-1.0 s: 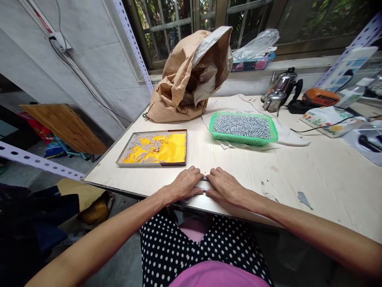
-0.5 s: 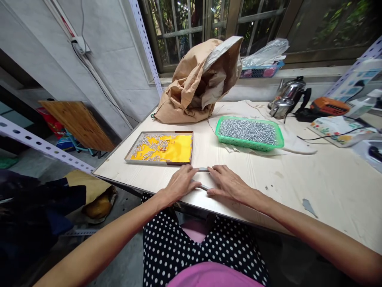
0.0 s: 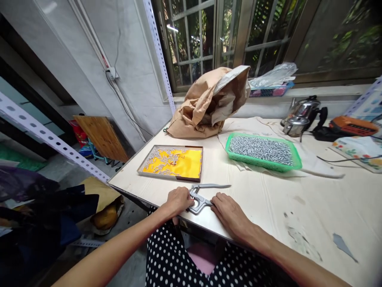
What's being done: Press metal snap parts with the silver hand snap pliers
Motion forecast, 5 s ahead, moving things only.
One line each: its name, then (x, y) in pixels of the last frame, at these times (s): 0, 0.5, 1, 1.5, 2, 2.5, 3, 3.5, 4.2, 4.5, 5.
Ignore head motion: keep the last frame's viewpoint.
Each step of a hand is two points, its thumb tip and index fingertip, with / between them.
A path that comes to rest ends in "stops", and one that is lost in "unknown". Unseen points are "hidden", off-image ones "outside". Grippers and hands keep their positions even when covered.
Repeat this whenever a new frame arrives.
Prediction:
small metal snap part: hidden (191, 204) (227, 129) hidden hidden hidden hidden hidden hidden hidden hidden
small metal snap part: hidden hidden hidden hidden hidden (184, 172) (187, 199) (191, 203) (193, 207) (193, 208) (194, 210)
left hand: (191, 202)/(188, 203) (188, 204)/(186, 205) (225, 132)/(221, 127) (174, 161)/(174, 163) (177, 161)/(174, 164) (186, 172)/(182, 174) (190, 199)/(187, 202) (194, 204)/(191, 208) (194, 206)/(192, 212) (193, 208)/(192, 212) (198, 212)/(192, 213)
right hand: (214, 205)/(213, 209) (216, 203)/(212, 205) (218, 203)/(215, 205) (219, 203)/(214, 205) (264, 194)/(261, 195) (264, 182)/(261, 185) (218, 195)/(221, 196) (217, 206)/(214, 208) (218, 209)/(215, 210) (216, 207)/(214, 208) (214, 214)/(213, 190)

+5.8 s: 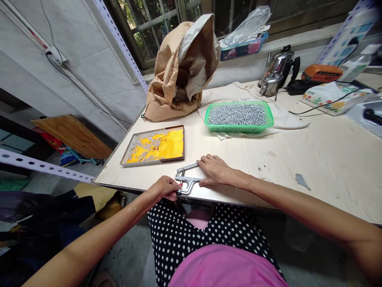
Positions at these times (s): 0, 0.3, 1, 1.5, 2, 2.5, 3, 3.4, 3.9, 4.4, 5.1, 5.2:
silver hand snap pliers: (189, 178) (189, 177) (200, 178) (194, 175) (186, 177) (185, 178) stops
small metal snap part: (180, 187) (181, 187) hidden hidden hidden (194, 124) hidden hidden hidden hidden hidden hidden
small metal snap part: hidden hidden hidden hidden hidden hidden hidden hidden (163, 165) (172, 176) (174, 185) (174, 186)
left hand: (187, 187)/(180, 190) (184, 187)/(179, 191) (202, 186)/(197, 175) (193, 178)/(191, 165) (179, 185)/(175, 187) (190, 128)/(188, 131) (150, 150)/(153, 152) (151, 156)/(152, 159) (163, 165)/(162, 166) (177, 176)/(174, 177) (178, 185)/(175, 189) (178, 185)/(176, 189)
right hand: (200, 185)/(199, 166) (202, 183)/(204, 169) (208, 180)/(204, 176) (204, 182)/(199, 169) (192, 182)/(193, 183) (191, 182)/(191, 180) (193, 183)/(192, 183) (192, 183)/(192, 183) (191, 182)/(193, 182) (193, 182)/(194, 180) (198, 182)/(194, 184) (198, 181)/(194, 184)

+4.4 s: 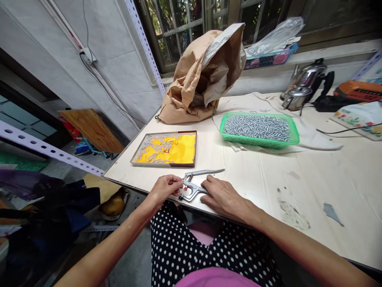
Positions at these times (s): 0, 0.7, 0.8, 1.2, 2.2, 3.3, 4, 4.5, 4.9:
silver hand snap pliers: (194, 185) (192, 187) (192, 188) (192, 187) (193, 186) (194, 186) (206, 185) (192, 185) (191, 184)
small metal snap part: (182, 183) (182, 193) (182, 193) (184, 194) (184, 195) (185, 195) hidden hidden hidden
left hand: (187, 184)/(183, 184) (186, 193)/(183, 197) (186, 193)/(183, 197) (187, 194)/(184, 198) (186, 195)/(184, 196) (186, 190)/(184, 190) (206, 189)/(204, 184) (190, 180)/(189, 175) (183, 188)/(179, 190)
right hand: (203, 192)/(204, 191) (208, 193)/(203, 195) (208, 193)/(203, 195) (207, 192)/(203, 194) (204, 195)/(207, 174) (205, 192)/(210, 179) (210, 187)/(210, 184) (209, 195)/(206, 177) (203, 191)/(201, 190)

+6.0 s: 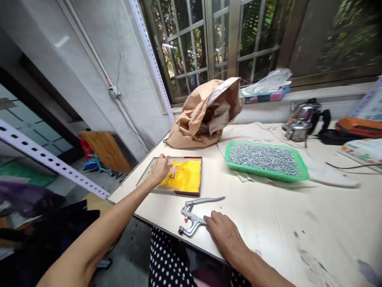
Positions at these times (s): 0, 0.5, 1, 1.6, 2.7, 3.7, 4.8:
silver hand snap pliers: (195, 218) (195, 216) (194, 215) (195, 216) (194, 217) (194, 218) (200, 211)
small metal snap part: hidden hidden (178, 181) (184, 219) (184, 226) hidden hidden
left hand: (168, 158)/(166, 154) (173, 174)/(171, 177) (175, 183)/(177, 184) (187, 217)/(183, 222) (186, 228)/(181, 232) (190, 220)/(188, 217) (217, 234)/(219, 221)
right hand: (211, 222)/(206, 222) (209, 222)/(205, 219) (206, 223)/(205, 221) (209, 221)/(207, 225) (207, 226)/(208, 226) (208, 227)/(209, 211) (218, 210)/(220, 205)

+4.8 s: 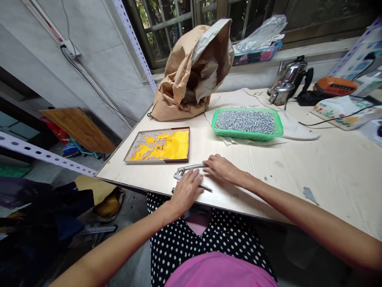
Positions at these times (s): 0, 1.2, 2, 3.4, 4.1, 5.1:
silver hand snap pliers: (188, 175) (194, 177) (193, 178) (191, 178) (190, 180) (198, 174)
left hand: (203, 188)/(204, 179) (209, 196)/(217, 191) (160, 156)/(160, 161) (188, 185)/(183, 188) (188, 189)/(182, 191) (204, 178)/(202, 177)
right hand: (204, 171)/(206, 167) (183, 182)/(184, 186) (222, 121)/(218, 123) (205, 181)/(203, 184) (205, 189)/(201, 159) (202, 179)/(206, 175)

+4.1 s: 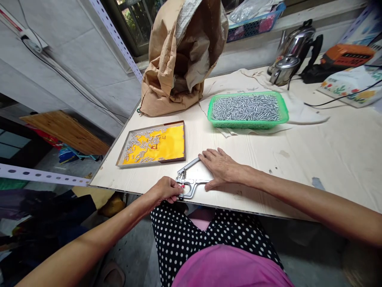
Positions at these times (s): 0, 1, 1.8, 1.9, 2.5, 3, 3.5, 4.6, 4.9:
silver hand snap pliers: (189, 179) (198, 173) (189, 178) (192, 173) (189, 178) (189, 178) (189, 175) (187, 176) (188, 179)
small metal snap part: (182, 190) hidden hidden hidden (179, 139) hidden hidden hidden hidden
small metal snap part: hidden hidden hidden hidden hidden hidden (179, 179) (179, 185) (180, 188)
left hand: (188, 192)/(181, 194) (204, 178)/(202, 177) (209, 190)/(216, 182) (206, 192)/(215, 184) (158, 158)/(162, 159) (157, 155)/(158, 159) (180, 180)/(180, 182) (184, 186)/(178, 189) (186, 189)/(178, 193)
right hand: (205, 189)/(198, 157) (202, 179)/(206, 174) (195, 166)/(195, 167) (185, 180)/(186, 182) (183, 141)/(182, 142) (206, 155)/(208, 156) (203, 179)/(202, 182) (203, 177)/(202, 181) (200, 185)/(201, 178)

